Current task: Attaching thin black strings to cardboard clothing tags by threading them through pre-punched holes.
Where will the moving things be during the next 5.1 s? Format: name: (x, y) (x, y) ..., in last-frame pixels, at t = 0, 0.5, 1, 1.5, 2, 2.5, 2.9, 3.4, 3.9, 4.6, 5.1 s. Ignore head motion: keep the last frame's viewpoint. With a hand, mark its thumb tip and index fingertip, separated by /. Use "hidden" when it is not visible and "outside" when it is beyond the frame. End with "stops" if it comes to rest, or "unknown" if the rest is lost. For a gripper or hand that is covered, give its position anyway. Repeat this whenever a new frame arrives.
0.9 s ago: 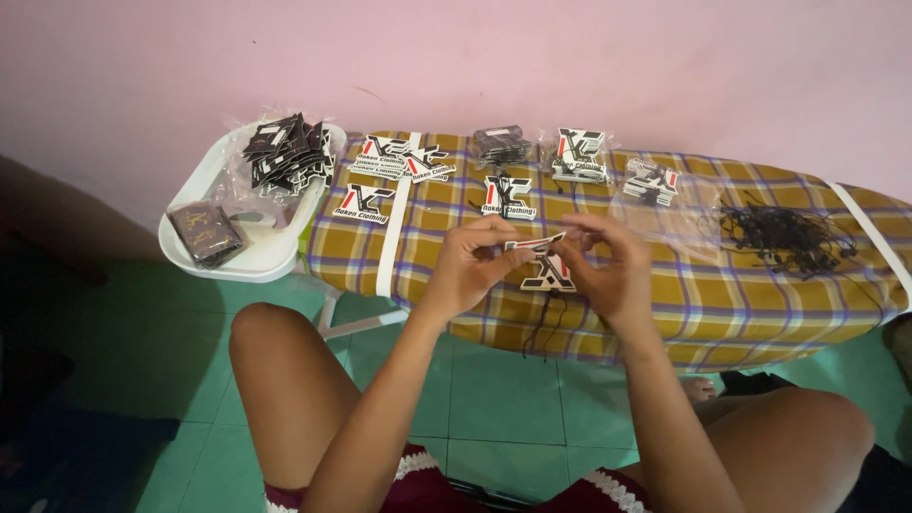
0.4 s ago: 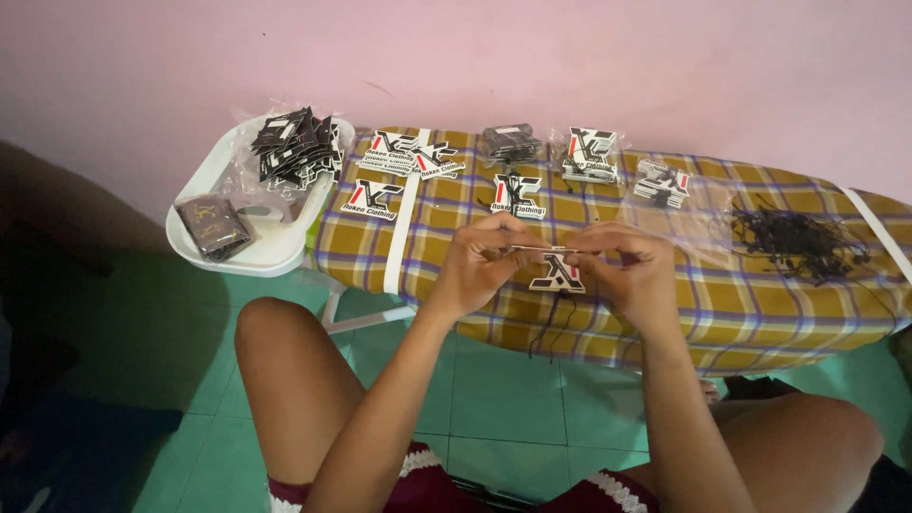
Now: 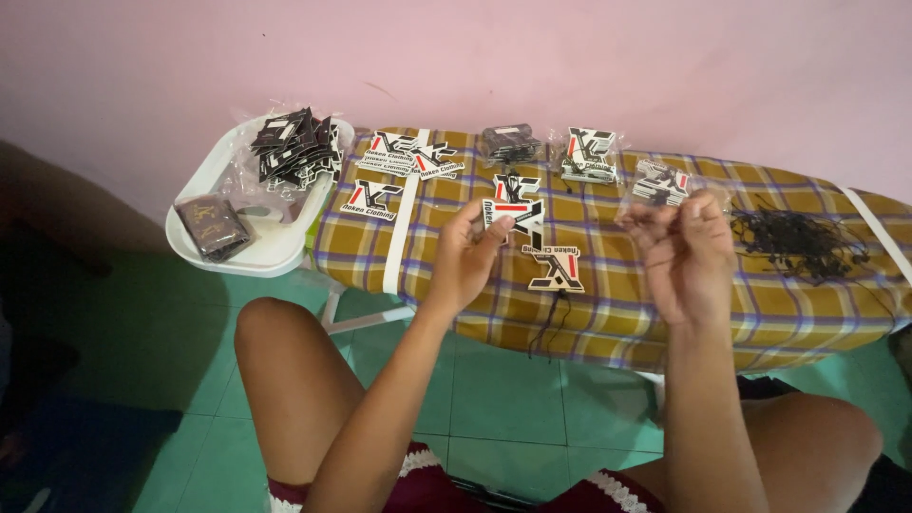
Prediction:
white logo clothing tag with black string: (513, 219) (521, 222) (559, 254) (554, 255) (557, 265) (555, 267) (557, 268) (551, 262) (553, 250) (550, 268) (555, 267)
left hand: (507, 225)/(509, 219) (509, 225)/(525, 221) (542, 233)/(566, 246) (560, 290)/(552, 273) (557, 293)/(543, 282) (554, 292)/(545, 280) (549, 292)/(552, 267) (552, 293)/(559, 271) (561, 293)/(551, 235) (555, 292)/(549, 244) (555, 291)/(548, 255)
right hand: (693, 201)/(688, 209) (634, 282)/(634, 288) (613, 347)/(606, 342) (579, 299)/(574, 275) (575, 299)/(567, 288) (573, 307)/(566, 283) (570, 302)/(564, 272) (570, 289)/(566, 267) (571, 275)/(568, 251) (572, 303)/(564, 280) (580, 302)/(575, 268)

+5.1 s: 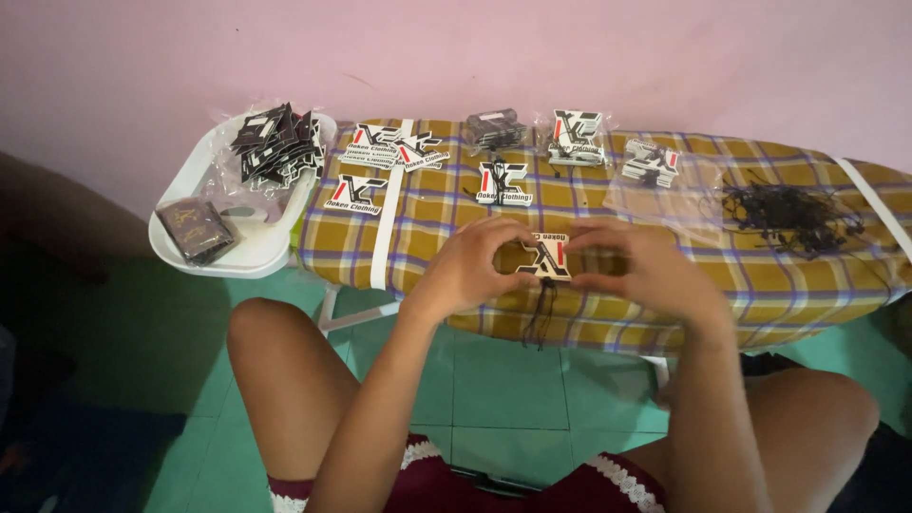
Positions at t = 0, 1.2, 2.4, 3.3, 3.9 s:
thin black string: hidden hidden (702, 220) (675, 202) (659, 200)
left hand: (543, 280)/(536, 243) (544, 280)/(521, 267) (543, 281)/(520, 267) (370, 199)/(335, 168) (362, 191)/(337, 177)
right hand: (570, 290)/(564, 255) (735, 230)/(734, 237) (712, 192)/(711, 207) (690, 201)/(681, 181) (681, 206)/(672, 165)

